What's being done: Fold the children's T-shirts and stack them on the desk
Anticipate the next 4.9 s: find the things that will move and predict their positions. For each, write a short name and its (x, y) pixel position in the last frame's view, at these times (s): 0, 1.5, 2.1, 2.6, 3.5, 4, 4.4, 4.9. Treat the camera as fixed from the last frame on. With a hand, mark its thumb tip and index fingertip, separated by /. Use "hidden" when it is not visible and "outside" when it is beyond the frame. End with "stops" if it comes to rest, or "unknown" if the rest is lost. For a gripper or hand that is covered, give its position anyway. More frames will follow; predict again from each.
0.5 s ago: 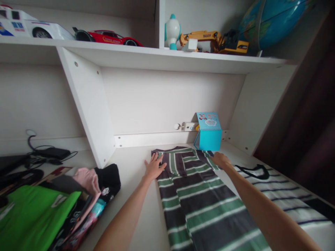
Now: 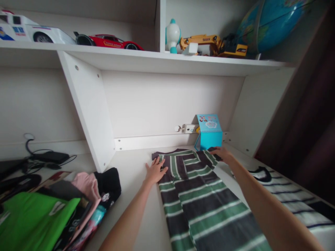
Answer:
green and gray striped T-shirt: (202, 197) (193, 208) (190, 199) (181, 191) (193, 211) (206, 231) (199, 218) (193, 207)
left hand: (167, 167)/(165, 160) (163, 159)/(161, 158) (171, 167)/(165, 159) (172, 168)/(163, 158) (176, 175)/(167, 165) outside unknown
right hand: (210, 147)/(211, 147) (233, 245)/(225, 248) (215, 198)/(205, 189) (178, 157)/(181, 151) unknown

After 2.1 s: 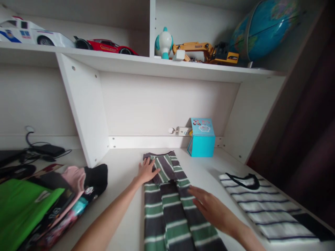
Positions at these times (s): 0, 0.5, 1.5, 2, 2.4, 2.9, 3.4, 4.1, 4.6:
green and gray striped T-shirt: (172, 201) (163, 185) (177, 224) outside (180, 247) (173, 216) (169, 205) (181, 177) (174, 220)
left hand: (159, 169)/(155, 160) (159, 169)/(153, 159) (161, 176)/(155, 166) outside unknown
right hand: (193, 200)/(186, 191) (168, 159)/(172, 154) unknown

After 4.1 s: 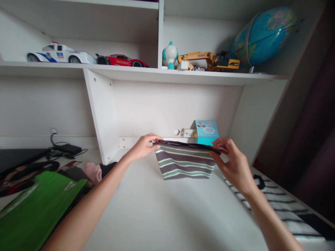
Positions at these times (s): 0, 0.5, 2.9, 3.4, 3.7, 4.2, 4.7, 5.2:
green and gray striped T-shirt: (186, 159) (181, 195) hidden (263, 205) stops
black T-shirt with sequin print: (107, 169) (107, 169) (107, 169) (107, 169) (102, 177) (79, 164) (112, 167) (87, 163)
bright green T-shirt: (37, 208) (37, 208) (37, 208) (37, 208) (37, 208) (37, 208) (37, 208) (57, 217)
dark gray printed T-shirt: (76, 174) (76, 174) (76, 174) (76, 174) (76, 174) (76, 174) (76, 174) (71, 213)
pink T-shirt with lettering: (93, 172) (93, 172) (93, 172) (93, 172) (93, 172) (93, 172) (93, 172) (75, 193)
left hand: (160, 147)/(163, 143) (186, 242)/(193, 224) (181, 206)/(187, 201) (181, 226)/(187, 223) unknown
right hand: (210, 155)/(212, 150) (201, 194)/(193, 188) unknown

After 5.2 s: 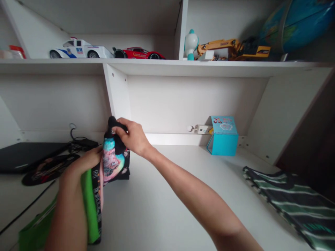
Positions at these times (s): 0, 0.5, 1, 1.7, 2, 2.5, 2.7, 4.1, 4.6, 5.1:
black T-shirt with sequin print: (115, 157) (167, 179) (182, 195) (178, 200) (179, 200) (179, 200) (178, 201) (196, 192) (221, 163) (200, 203)
bright green T-shirt: (86, 206) (76, 201) (88, 198) (77, 203) (74, 195) (71, 186) (66, 185) (82, 177) stops
dark gray printed T-shirt: (97, 202) (126, 185) (126, 182) (92, 183) (93, 175) (94, 166) (95, 166) (66, 185) stops
pink T-shirt with lettering: (102, 185) (117, 187) (117, 187) (117, 187) (117, 187) (117, 187) (116, 181) (102, 177) stops
left hand: (110, 152)/(110, 156) (134, 159)/(134, 157) (190, 203)/(192, 192) (96, 152)/(95, 153) unknown
right hand: (115, 125)/(113, 126) (168, 133)/(172, 131) (204, 200)/(200, 182) (206, 203)/(204, 200) (206, 202)/(205, 202) (205, 201)/(204, 201) (205, 202)/(204, 201) (266, 176)/(261, 173) outside/(279, 214) (230, 192)/(225, 182)

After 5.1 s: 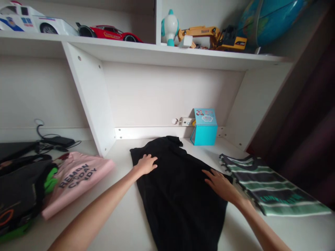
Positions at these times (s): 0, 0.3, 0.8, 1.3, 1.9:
black T-shirt with sequin print: (181, 192) (176, 189) (171, 189) (168, 175) (165, 170)
left hand: (156, 164)/(158, 159) (119, 153)/(121, 148) (158, 161)/(155, 154) (153, 152)/(149, 147) (153, 148)/(151, 143)
right hand: (207, 179)/(203, 170) (215, 192)/(212, 182) (196, 183)/(193, 171) (177, 142)/(178, 141) (184, 139)/(184, 135)

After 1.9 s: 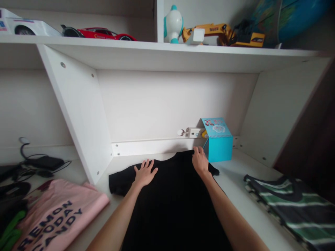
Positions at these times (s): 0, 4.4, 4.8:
black T-shirt with sequin print: (175, 201) (197, 214) (193, 213)
left hand: (157, 168)/(154, 161) (169, 174)/(166, 166) (167, 173)/(166, 165)

